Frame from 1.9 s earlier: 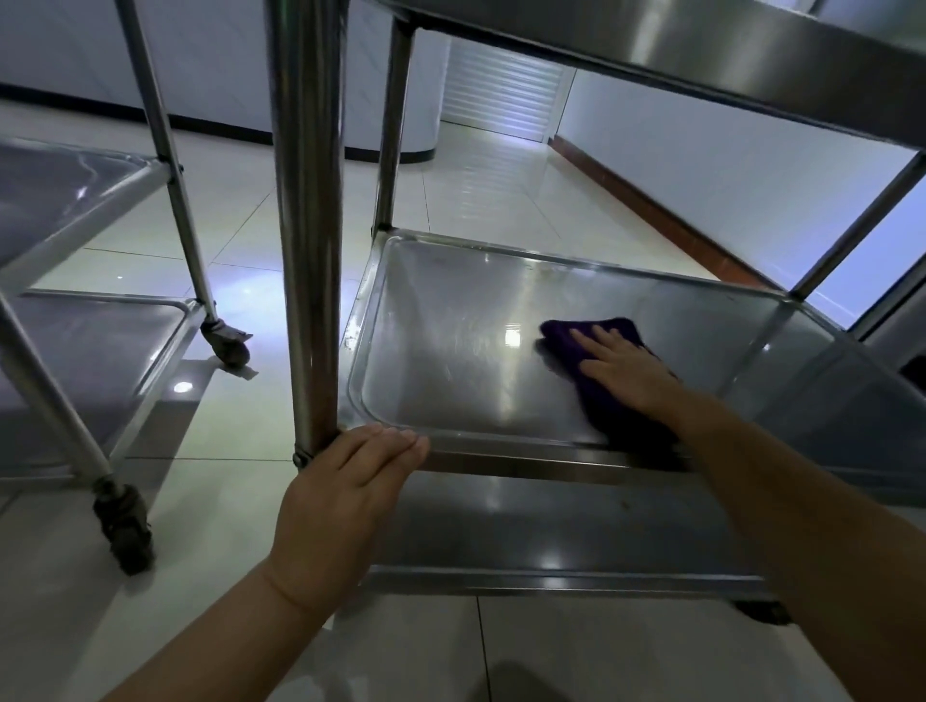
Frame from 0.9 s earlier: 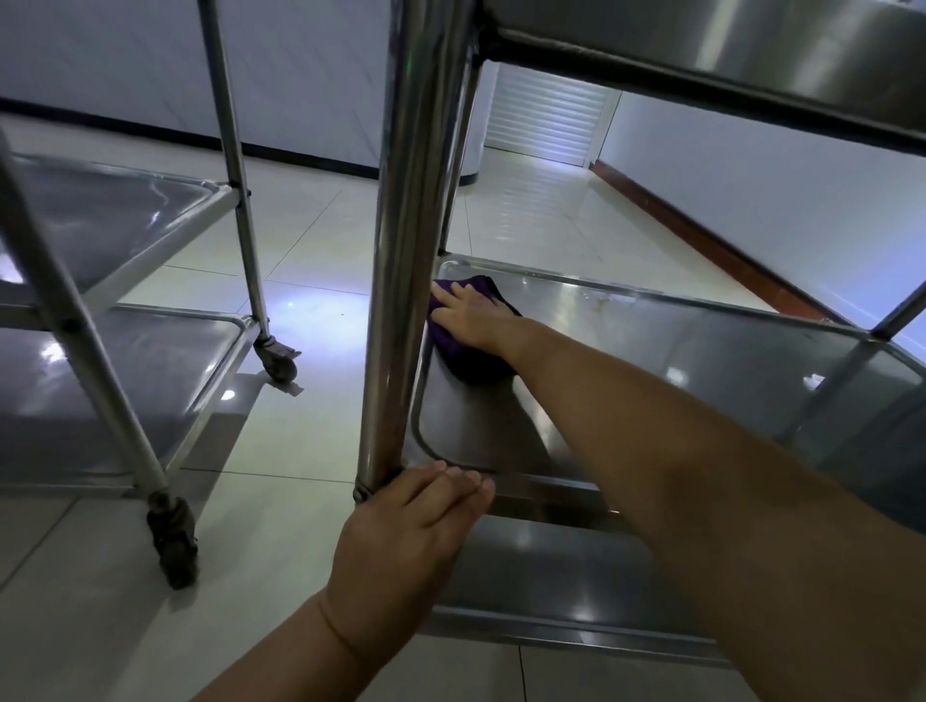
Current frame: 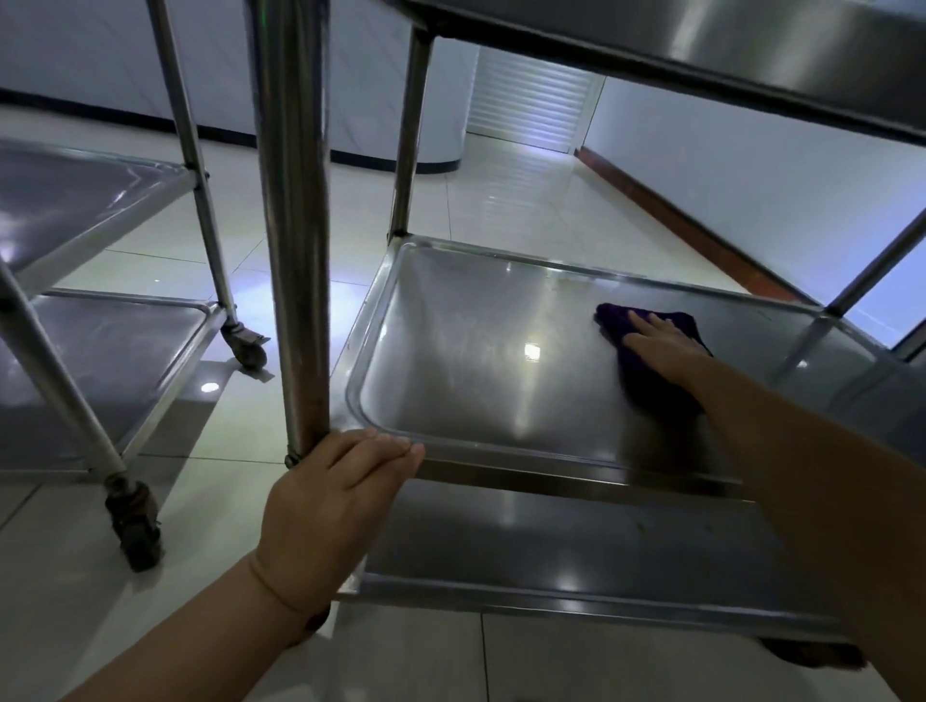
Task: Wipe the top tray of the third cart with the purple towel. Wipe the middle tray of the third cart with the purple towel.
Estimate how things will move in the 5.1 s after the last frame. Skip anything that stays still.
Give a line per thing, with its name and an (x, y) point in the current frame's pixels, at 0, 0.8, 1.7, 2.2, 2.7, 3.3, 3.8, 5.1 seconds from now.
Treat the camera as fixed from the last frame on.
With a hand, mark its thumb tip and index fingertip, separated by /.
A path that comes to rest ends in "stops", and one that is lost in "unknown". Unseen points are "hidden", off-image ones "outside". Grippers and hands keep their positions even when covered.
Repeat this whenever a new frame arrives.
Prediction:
purple towel: (654, 355) outside hidden hidden outside outside (920, 5) (608, 137)
left hand: (397, 470)/(410, 447) (855, 460)/(861, 455) unknown
right hand: (627, 338)/(630, 313) (907, 452)/(884, 400) unknown

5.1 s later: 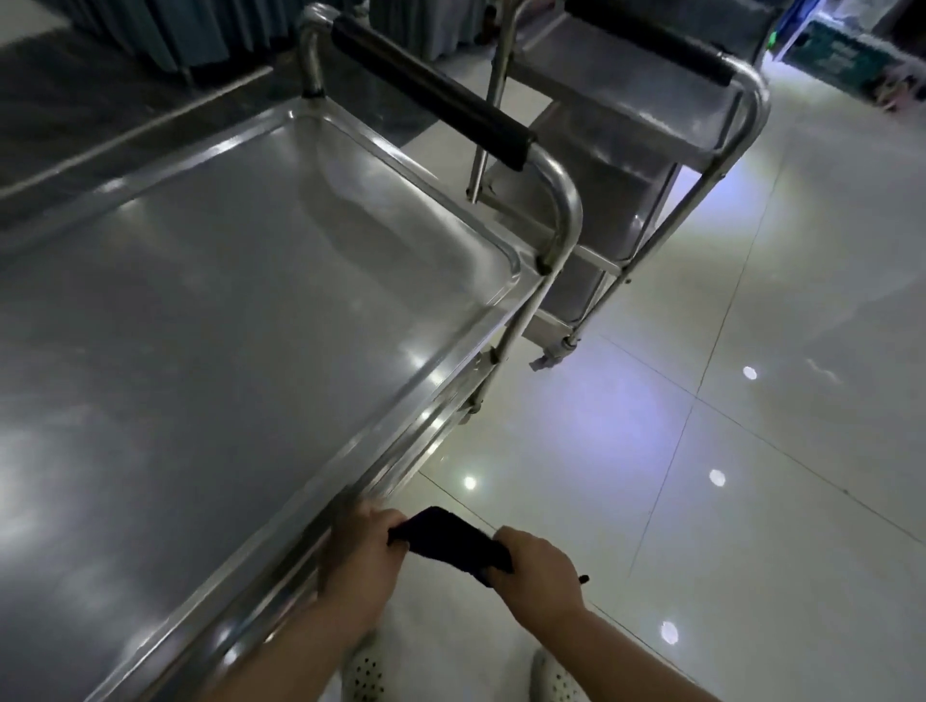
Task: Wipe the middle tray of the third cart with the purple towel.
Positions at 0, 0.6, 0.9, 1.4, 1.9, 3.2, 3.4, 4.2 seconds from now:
purple towel: (451, 541) (441, 392) (406, 421) (383, 434) (435, 353) (392, 383) (346, 428) (439, 383)
left hand: (404, 533)/(412, 524) (409, 403)/(404, 385) (371, 479)/(320, 457) (362, 526)/(289, 485) (369, 530)/(306, 487) (369, 509)/(293, 475) (373, 498)/(296, 465) (394, 466)/(327, 436)
right hand: (486, 563)/(491, 558) (470, 405)/(467, 397) (396, 455)/(389, 437) (358, 444)/(340, 416) (404, 362)/(394, 338) (365, 395)/(349, 372) (320, 447)/(297, 425) (420, 388)/(404, 367)

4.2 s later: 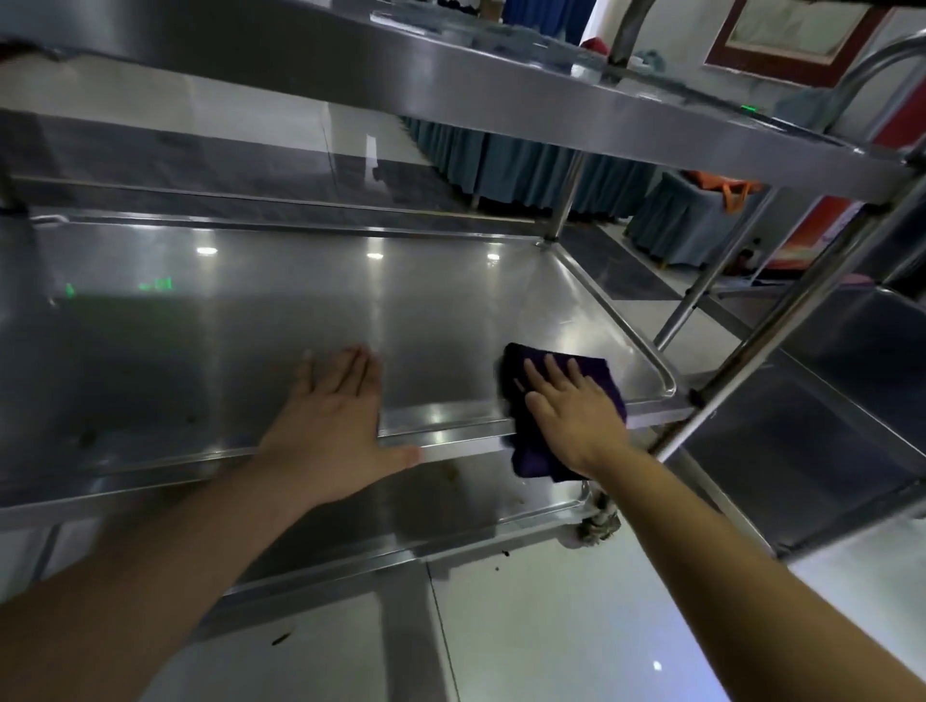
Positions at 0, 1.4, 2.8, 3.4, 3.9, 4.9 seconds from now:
purple towel: (561, 410) (509, 397) (325, 345) (173, 384) outside (231, 452)
left hand: (425, 444)/(375, 346) (36, 534)/outside (70, 525)/outside outside outside outside
right hand: (531, 391)/(525, 361) (483, 391)/(472, 365) (276, 328)/(287, 305) (95, 375)/(91, 332) outside (176, 447)/(141, 409)

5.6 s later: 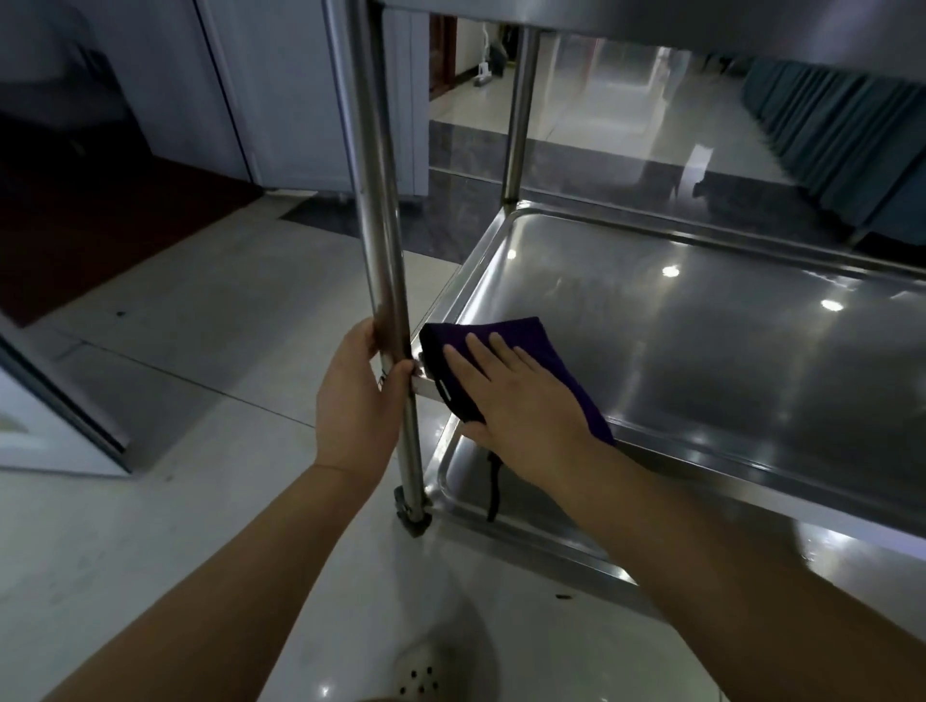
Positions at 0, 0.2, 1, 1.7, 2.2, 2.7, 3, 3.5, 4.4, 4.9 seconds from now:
purple towel: (509, 388) (588, 412) outside outside outside outside outside (920, 439) (790, 349) (683, 393)
left hand: (406, 359)/(385, 318) (409, 359)/(362, 304) (862, 544)/outside (849, 514)/outside (857, 501)/(883, 457) (837, 508)/(924, 459) (812, 507)/(885, 457) (870, 487)/(885, 429) (642, 436)/(639, 413) (560, 406)/(529, 382)
right hand: (460, 415)/(447, 337) (537, 449)/(522, 369) outside outside outside outside outside (862, 425)/(852, 371) (748, 334)/(751, 297) (648, 401)/(619, 345)

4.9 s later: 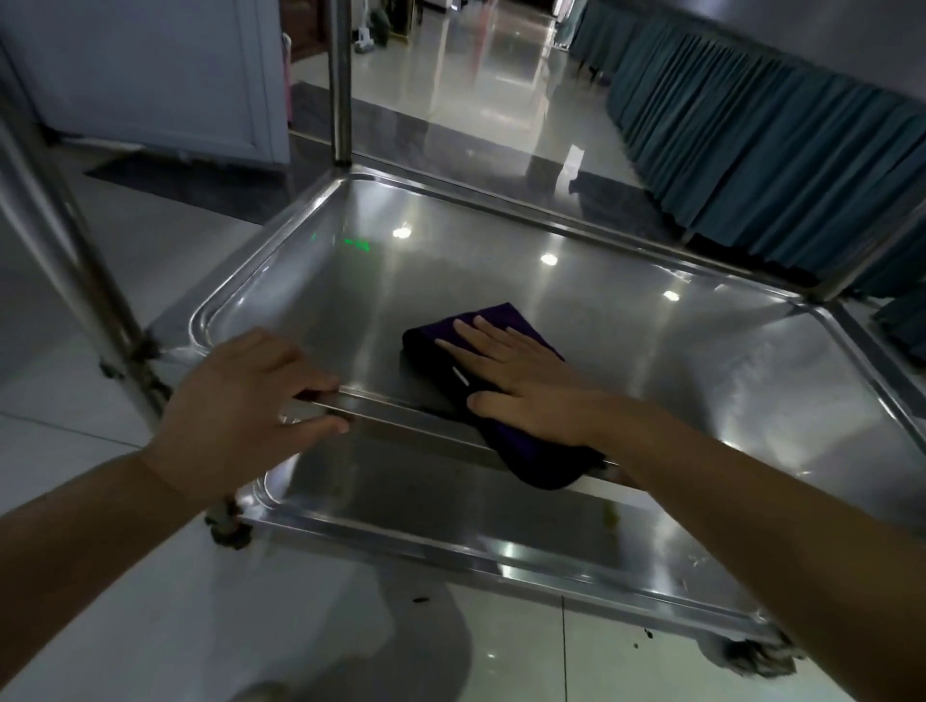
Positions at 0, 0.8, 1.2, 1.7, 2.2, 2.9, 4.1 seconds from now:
purple towel: (502, 388) (380, 357) (408, 272) (273, 333) (332, 238) (243, 383) outside
left hand: (353, 413)/(326, 383) (307, 403)/(284, 387) (249, 404)/(250, 374) (219, 390)/(225, 374) (207, 395)/(223, 372) (109, 469)/(135, 435) (641, 559)/(713, 495)
right hand: (465, 398)/(439, 335) (338, 361)/(315, 301) (374, 262)/(371, 234) (232, 348)/(191, 294) (285, 223)/(290, 192) (185, 452)/(145, 333) (886, 598)/(911, 539)

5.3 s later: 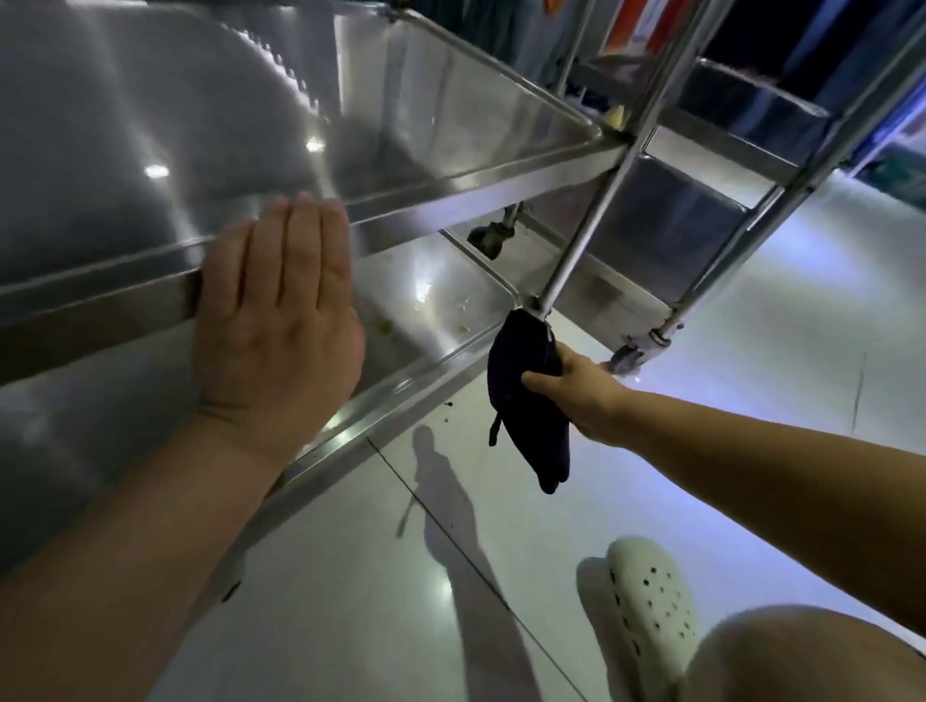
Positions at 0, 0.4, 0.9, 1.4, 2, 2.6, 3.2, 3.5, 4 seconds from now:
purple towel: (528, 394) (483, 343) (465, 276) (461, 272) (467, 306) (420, 292) (403, 330) (341, 278) (405, 363)
left hand: (314, 286)/(299, 197) (442, 394)/(446, 326) (422, 390)/(386, 375) (415, 390)/(391, 377) (410, 385)/(380, 342) (400, 394)/(361, 356) (384, 410)/(330, 376) (370, 429)/(323, 387) (354, 438)/(315, 378)
right hand: (522, 381)/(519, 359) (477, 355)/(464, 322) (436, 282)/(440, 251) (432, 281)/(429, 249) (444, 308)/(429, 282) (394, 298)/(376, 270) (373, 338)/(352, 309) (311, 282)/(298, 256) (376, 378)/(346, 349)

